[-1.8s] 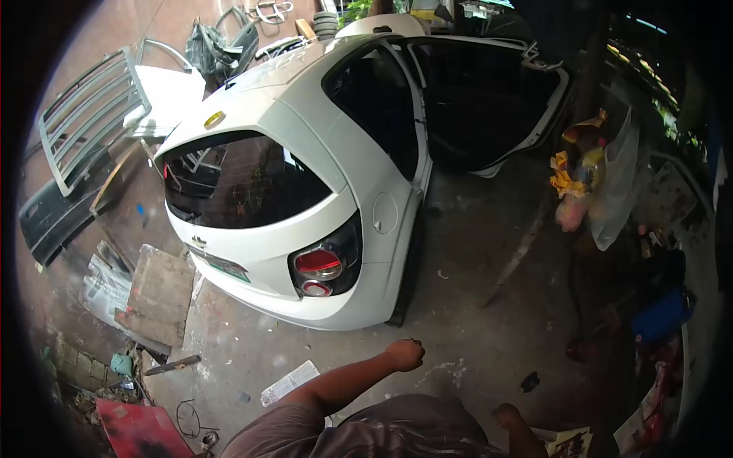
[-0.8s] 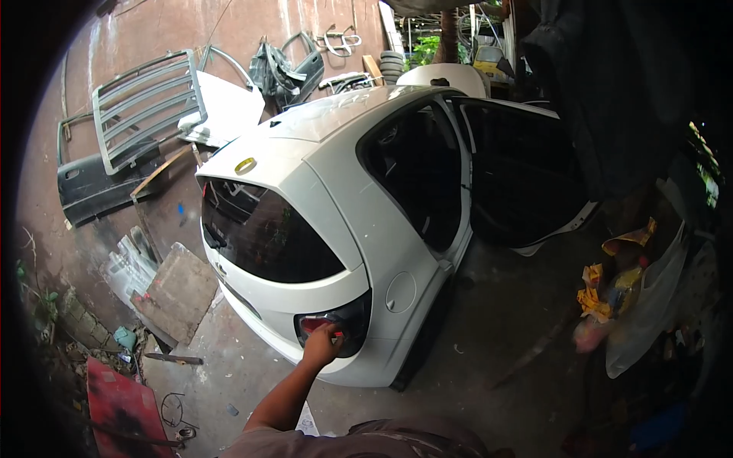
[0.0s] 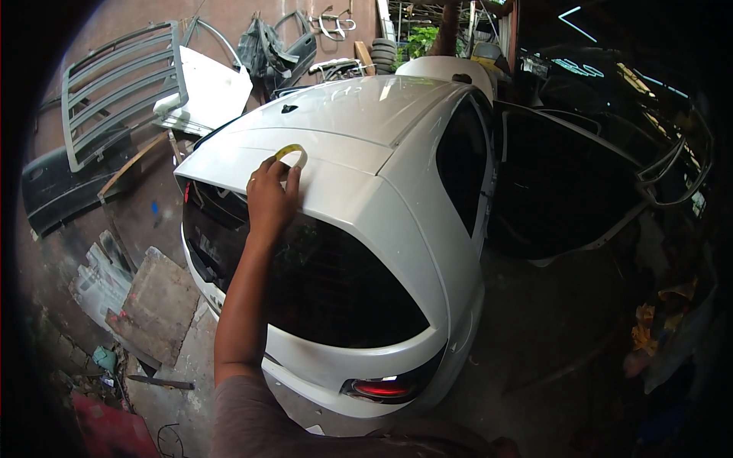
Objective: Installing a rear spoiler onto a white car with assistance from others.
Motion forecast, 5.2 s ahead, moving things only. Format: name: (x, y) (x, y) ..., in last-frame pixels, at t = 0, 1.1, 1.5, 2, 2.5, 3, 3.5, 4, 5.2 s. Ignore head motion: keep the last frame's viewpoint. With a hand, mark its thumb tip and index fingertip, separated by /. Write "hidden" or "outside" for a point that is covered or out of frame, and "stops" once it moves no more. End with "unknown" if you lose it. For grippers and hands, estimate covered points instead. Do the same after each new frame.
roll of masking tape with yellow core: (290, 158) (293, 136) (486, 377) outside outside hidden hidden hidden hidden
left hand: (296, 169)/(287, 170) (302, 143)/(291, 141) (467, 391)/(477, 377) outside outside/(475, 452) (516, 443)/(508, 436) (530, 441)/(527, 437) (563, 457)/(556, 454) outside
right hand: (489, 447)/(491, 445) outside (478, 457)/(479, 453) outside outside unknown

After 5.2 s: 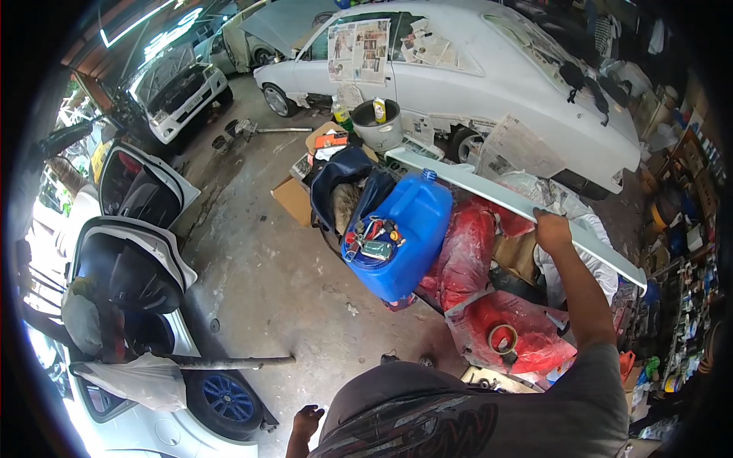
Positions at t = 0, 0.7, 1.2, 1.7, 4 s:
white rear spoiler: (518, 205) (567, 120) (510, 256) (349, 443) hidden
left hand: (324, 412)/(316, 408) (323, 411)/(316, 412) (337, 379)/(328, 367) (345, 443)/(344, 421) unknown
right hand: (540, 224)/(538, 214) (605, 153)/(604, 136) unknown

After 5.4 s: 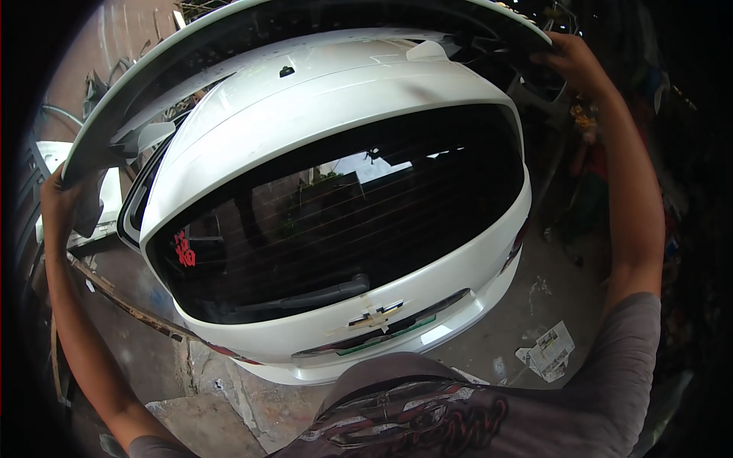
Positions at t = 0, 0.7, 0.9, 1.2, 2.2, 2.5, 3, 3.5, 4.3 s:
white rear spoiler: (292, 29) (259, 114) (261, 145) (280, 158) (304, 148) (306, 145) (333, 136) (409, 106) (328, 55)
left hand: (85, 177)/(83, 163) (127, 209)/(114, 196) (138, 223)/(127, 207) (145, 239)/(137, 223) (153, 252)/(148, 237) (148, 249)/(145, 232) (160, 250)/(156, 209) (179, 221)/(186, 186) (168, 222)/(165, 209)
right hand: (535, 58)/(527, 43) (532, 88)/(527, 70) (533, 103)/(529, 84) (523, 110)/(523, 99) (523, 118)/(515, 99) (519, 119)/(513, 98) (510, 116)/(505, 95) (524, 113)/(535, 92) (440, 244)/(446, 224)

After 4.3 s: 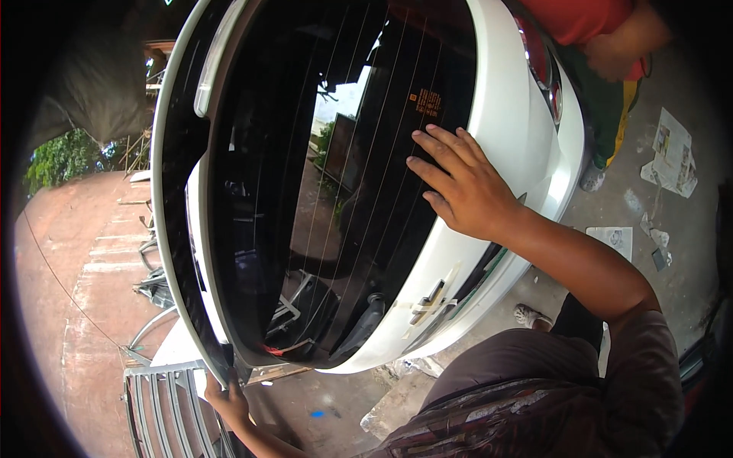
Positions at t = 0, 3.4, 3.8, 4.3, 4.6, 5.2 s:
white rear spoiler: (174, 160) (179, 263) (103, 294) (76, 313) hidden hidden
left hand: (231, 373)/(224, 366) (230, 368)/(224, 365) (221, 376)/(204, 369) (219, 392)/(211, 386) (233, 397)/(226, 396) (236, 396)/(224, 393)
right hand: (428, 191)/(414, 161) (246, 244)/(207, 221) (300, 250)/(288, 240) (386, 316)/(379, 308) (393, 322)/(382, 317) (403, 329)/(392, 324)

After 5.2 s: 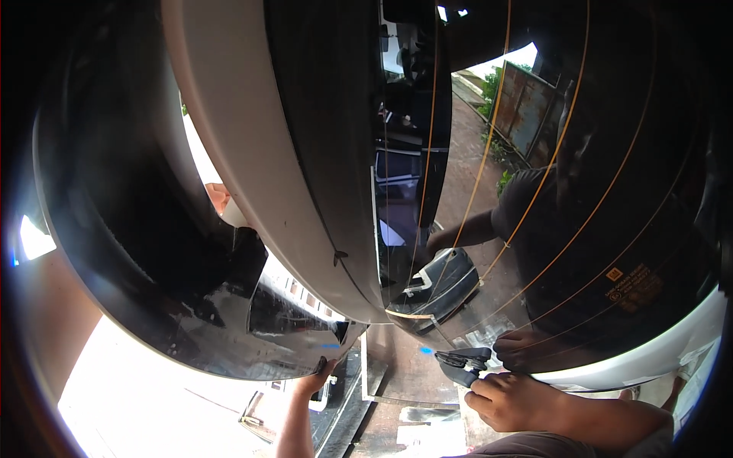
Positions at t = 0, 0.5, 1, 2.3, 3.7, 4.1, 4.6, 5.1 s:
white rear spoiler: (120, 218) (121, 246) (279, 174) (319, 319) (368, 282) (369, 278) (428, 207) (333, 227)
left hand: (334, 362)/(327, 354) (333, 363)/(330, 356) (340, 358)/(333, 346) (355, 357)/(328, 323) (355, 291)/(351, 274) (350, 287)/(349, 271) (362, 371)/(361, 365) (350, 315)/(346, 310)
right hand: (481, 409)/(476, 400) (482, 408)/(476, 399) (449, 400)/(443, 367) (140, 318)/(173, 187) (247, 170)/(252, 116) (248, 164)/(248, 113) (249, 129)/(250, 85) (215, 81)/(238, 49)

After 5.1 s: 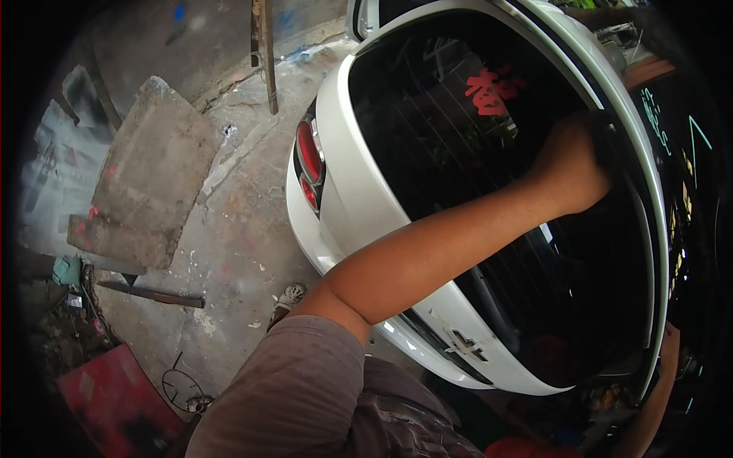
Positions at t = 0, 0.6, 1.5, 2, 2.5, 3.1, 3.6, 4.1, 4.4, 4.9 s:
white rear spoiler: (639, 166) (675, 174) (614, 248) (609, 266) (610, 269) (608, 253) (611, 241) (638, 268) (634, 268) (652, 296)
left hand: (613, 158)/(612, 125) (617, 171)/(618, 154) (643, 129)/(622, 99) (604, 109)/(596, 87) (608, 109)/(595, 88) (623, 119)/(596, 84) (607, 116)/(594, 88) (600, 108)/(588, 83) (604, 107)/(589, 83) (648, 75)/(621, 43)
right hand: (657, 319)/(655, 310) (669, 299)/(666, 292) (650, 321)/(652, 313) (649, 316)/(651, 308) (656, 309)/(651, 312) (653, 313)/(653, 303) (651, 305)/(652, 300) (628, 373)/(660, 340) (631, 353)/(649, 336) (633, 346)/(643, 327)

